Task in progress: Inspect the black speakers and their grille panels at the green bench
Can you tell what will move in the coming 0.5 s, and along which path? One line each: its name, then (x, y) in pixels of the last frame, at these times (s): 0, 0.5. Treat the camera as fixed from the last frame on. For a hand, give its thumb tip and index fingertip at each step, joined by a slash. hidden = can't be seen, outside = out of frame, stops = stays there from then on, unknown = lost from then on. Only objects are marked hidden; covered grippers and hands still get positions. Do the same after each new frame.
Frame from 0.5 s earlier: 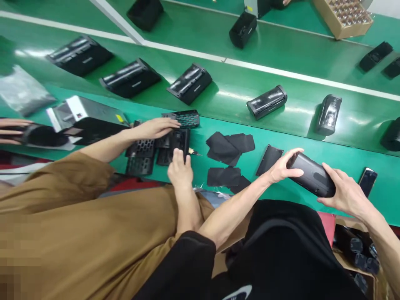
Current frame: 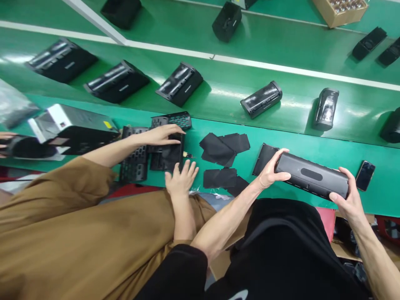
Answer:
black speaker body: (311, 176) (305, 185)
left hand: (290, 176)/(289, 151) (286, 159)/(286, 158)
right hand: (328, 192)/(338, 168) (328, 178)/(322, 178)

